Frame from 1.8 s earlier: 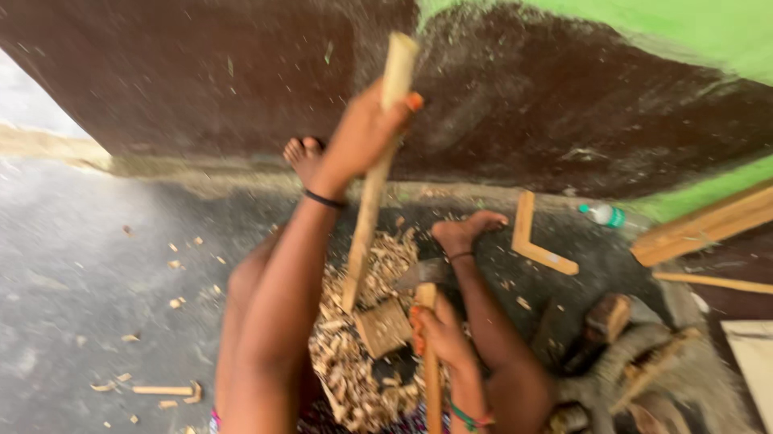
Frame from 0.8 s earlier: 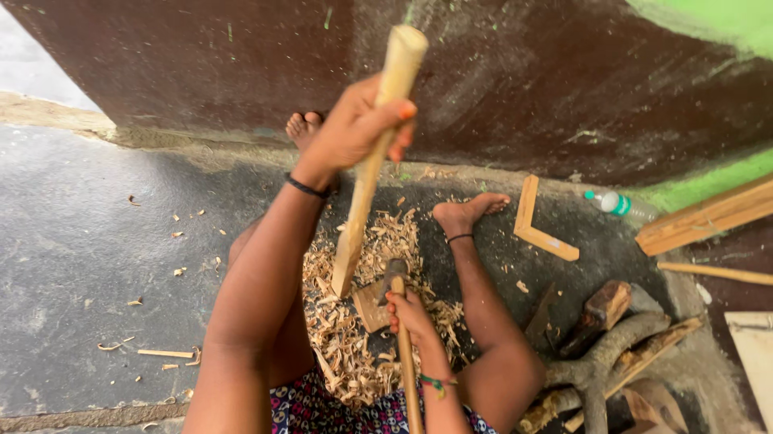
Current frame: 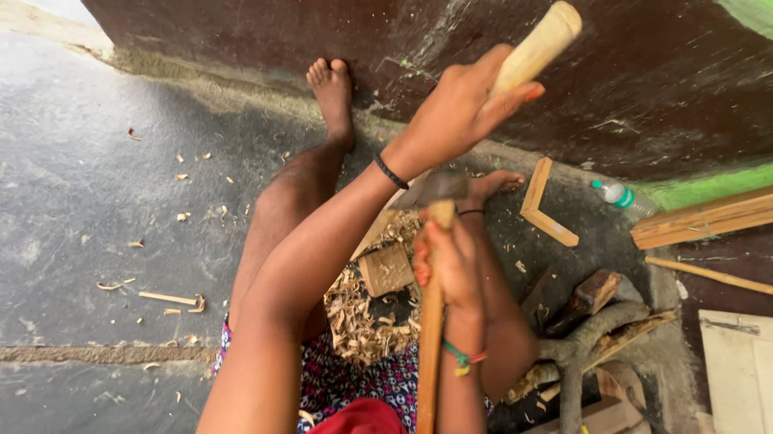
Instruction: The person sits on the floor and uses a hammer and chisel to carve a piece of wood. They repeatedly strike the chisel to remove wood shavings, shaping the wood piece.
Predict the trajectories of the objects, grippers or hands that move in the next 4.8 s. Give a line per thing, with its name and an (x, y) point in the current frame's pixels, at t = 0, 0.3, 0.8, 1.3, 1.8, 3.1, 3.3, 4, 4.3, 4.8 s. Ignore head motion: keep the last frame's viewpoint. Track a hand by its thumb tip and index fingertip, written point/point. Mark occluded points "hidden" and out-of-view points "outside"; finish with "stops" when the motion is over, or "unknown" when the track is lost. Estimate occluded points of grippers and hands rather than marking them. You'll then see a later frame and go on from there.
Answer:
long pale wooden stick: (453, 139) (460, 129) (446, 138) (432, 139) (445, 140) (452, 132) (459, 138) (467, 143) (462, 148) (458, 143)
wooden-handled adze hammer: (434, 287) (464, 289) (421, 299) (453, 300) (439, 290) (625, 364) (472, 304) (545, 339) (441, 296) (517, 328)
left hand: (538, 93)/(516, 73) (542, 96)/(522, 67) (523, 75)/(505, 56) (511, 86)/(504, 77) (519, 99)/(516, 71) (519, 90)/(511, 71) (537, 104)/(527, 69) (543, 120)/(539, 86) (539, 124)/(535, 97) (536, 119)/(531, 90)
right hand: (431, 226)/(419, 218) (479, 229)/(465, 208) (417, 240)/(408, 238) (449, 242)/(442, 236) (434, 228)/(424, 230) (523, 250)/(502, 237) (451, 216)/(441, 212) (582, 325)/(554, 286) (439, 237)/(430, 233) (477, 251)/(465, 251)

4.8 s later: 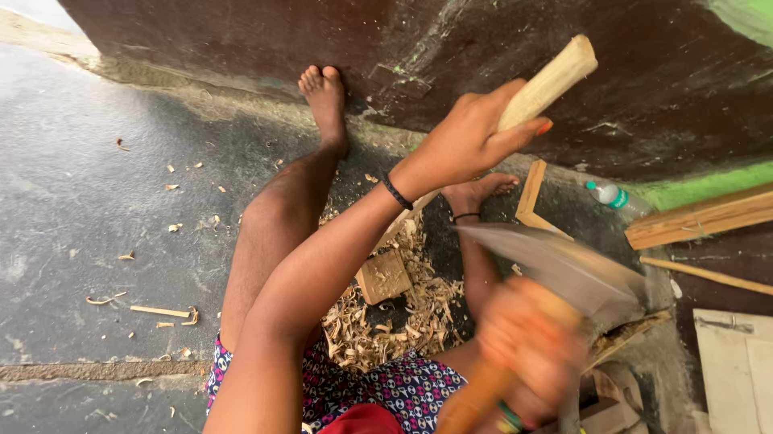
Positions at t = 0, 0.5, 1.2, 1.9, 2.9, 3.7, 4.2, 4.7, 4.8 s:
long pale wooden stick: (461, 154) (449, 151) (449, 153) (442, 153) (449, 150) (453, 167) (448, 166) (468, 162) (469, 163)
wooden-handled adze hammer: (522, 338) (540, 334) (479, 307) (453, 313) (490, 301) (463, 312) (429, 314) (598, 362) (594, 366)
left hand: (539, 131)/(533, 103) (526, 106)/(525, 74) (525, 101)/(520, 75) (503, 102)/(498, 88) (516, 136)/(497, 127) (516, 156)/(509, 150) (504, 139)/(509, 146) (518, 141)/(517, 142) (524, 144)/(524, 144)
right hand: (480, 261)/(468, 260) (555, 298)/(534, 266) (477, 266)/(467, 261) (447, 265)/(438, 261) (512, 277)/(501, 262) (462, 271)/(447, 258) (412, 268)/(415, 281) (627, 362)/(610, 319) (546, 312)/(531, 286)

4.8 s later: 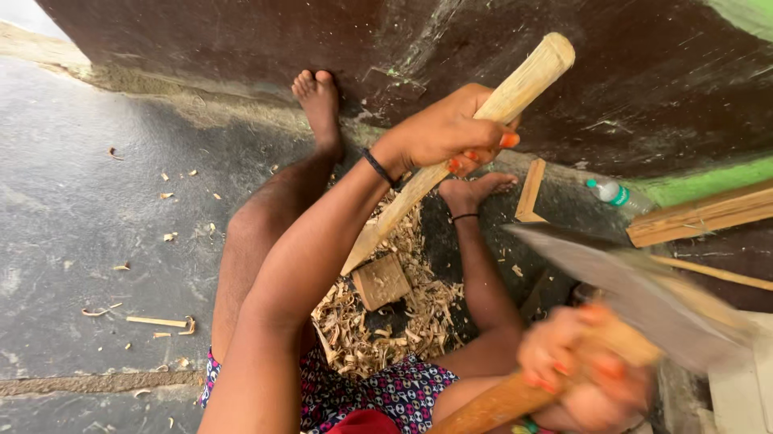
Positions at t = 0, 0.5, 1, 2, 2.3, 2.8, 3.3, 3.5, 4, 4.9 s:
long pale wooden stick: (447, 163) (419, 173) (420, 161) (415, 169) (425, 157) (413, 158) (417, 161) (414, 167) (424, 160) (385, 168)
wooden-handled adze hammer: (577, 359) (476, 312) (417, 301) (459, 304) (530, 328) (483, 311) (417, 308) (412, 310) (488, 331) (414, 338)
left hand: (499, 141)/(500, 141) (480, 133)/(477, 131) (476, 124)/(480, 123) (473, 128)/(480, 126) (476, 127)/(478, 123) (464, 127)/(462, 125) (472, 133)/(468, 132) (463, 142)/(466, 137) (478, 142)/(481, 141) (423, 135)/(419, 126)
right hand: (530, 307)/(514, 282) (480, 273)/(464, 254) (412, 250)/(406, 248) (459, 267)/(445, 254) (499, 281)/(484, 259) (490, 281)/(478, 256) (410, 261)/(403, 256) (404, 261)/(398, 255) (492, 310)/(484, 292) (397, 296)/(398, 298)

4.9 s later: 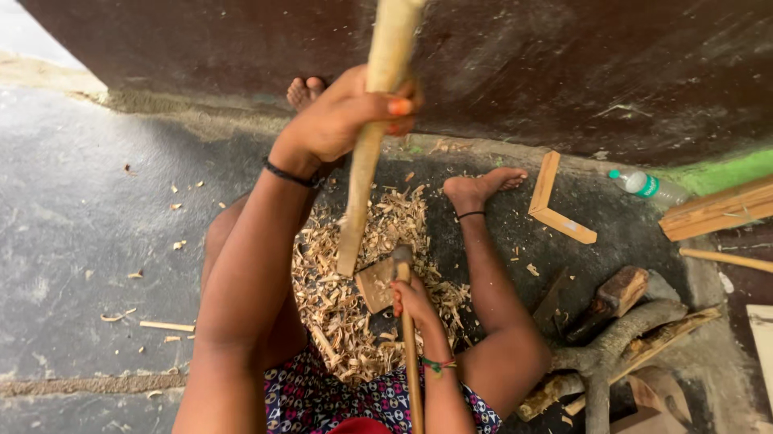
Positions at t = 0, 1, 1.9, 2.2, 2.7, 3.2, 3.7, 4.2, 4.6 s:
long pale wooden stick: (370, 142) (383, 151) (429, 132) (424, 130) (423, 135) (416, 149) (427, 141) (404, 145) (412, 159)
wooden-handled adze hammer: (407, 325) (413, 314) (449, 288) (498, 291) (502, 293) (429, 286) (435, 287) (515, 306) (427, 286)
left hand: (409, 106)/(408, 98) (454, 115)/(438, 98) (497, 115)/(500, 80) (498, 110)/(495, 71) (487, 112)/(486, 69) (489, 119)/(487, 87) (506, 128)/(509, 94) (472, 114)/(473, 82) (485, 119)/(487, 77)
right hand: (393, 282)/(393, 284) (404, 258)/(405, 261) (466, 236)/(446, 216) (532, 267)/(494, 229) (537, 264)/(499, 228) (436, 230)/(420, 219) (449, 225)/(430, 215) (541, 296)/(513, 250) (426, 231)/(412, 225)

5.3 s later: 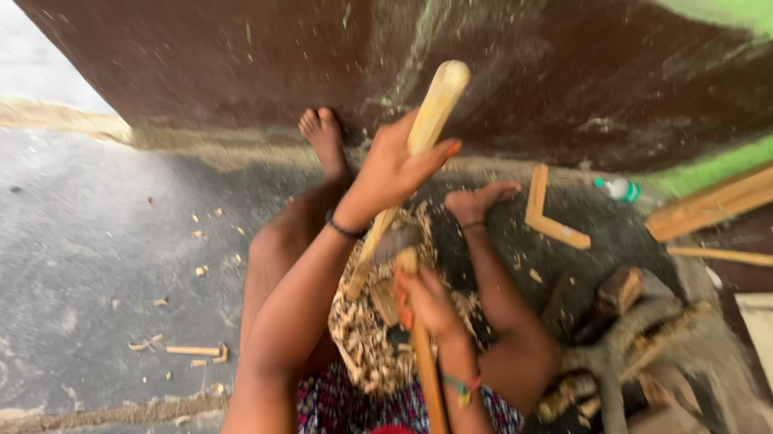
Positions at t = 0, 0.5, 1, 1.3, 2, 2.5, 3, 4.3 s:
long pale wooden stick: (399, 187) (405, 199) (397, 191) (390, 183) (381, 183) (381, 176) (380, 173) (349, 164)
wooden-handled adze hammer: (418, 323) (542, 322) (449, 311) (527, 319) (545, 305) (432, 303) (422, 304) (417, 335)
left hand: (450, 149)/(445, 124) (464, 160)/(462, 124) (450, 150)/(440, 122) (442, 136)/(431, 110) (427, 127)/(415, 104) (424, 115)/(414, 97) (423, 104)/(414, 93) (379, 80)/(362, 82)
right hand: (403, 275)/(399, 278) (559, 323)/(531, 289) (439, 279)/(423, 266) (504, 284)/(477, 268) (564, 304)/(535, 270) (413, 255)/(404, 251) (405, 252)/(395, 252) (405, 305)/(401, 300)

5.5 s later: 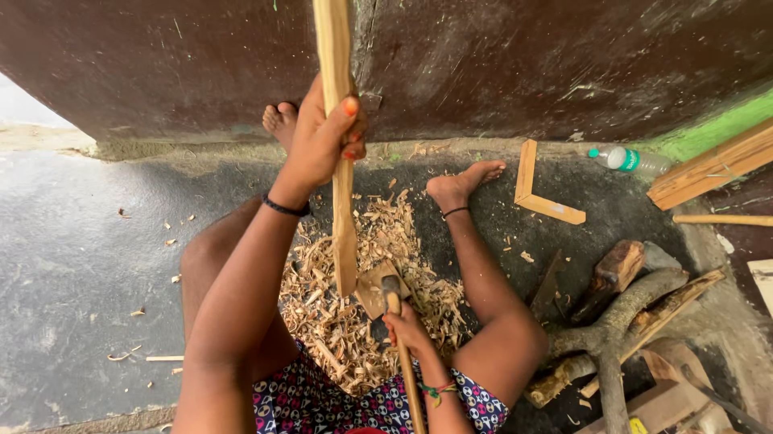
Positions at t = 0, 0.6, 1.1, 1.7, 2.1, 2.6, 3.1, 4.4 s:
long pale wooden stick: (342, 151) (340, 150) (347, 159) (358, 174) (359, 168) (364, 176) (374, 172) (377, 178)
wooden-handled adze hammer: (401, 340) (409, 349) (423, 314) (405, 290) (482, 289) (431, 297) (419, 295) (488, 305)
left hand: (352, 99)/(355, 87) (349, 98)/(359, 104) (384, 92)/(376, 111) (407, 111)/(401, 110) (406, 106)/(406, 107) (416, 111)/(403, 121) (428, 113)/(420, 116) (432, 126)/(428, 127)
right hand: (384, 315)/(386, 316) (390, 319)/(393, 324) (403, 266)/(398, 267) (393, 232)/(383, 224) (507, 264)/(475, 226) (430, 253)/(414, 238) (417, 232)/(405, 227) (483, 265)/(460, 243)

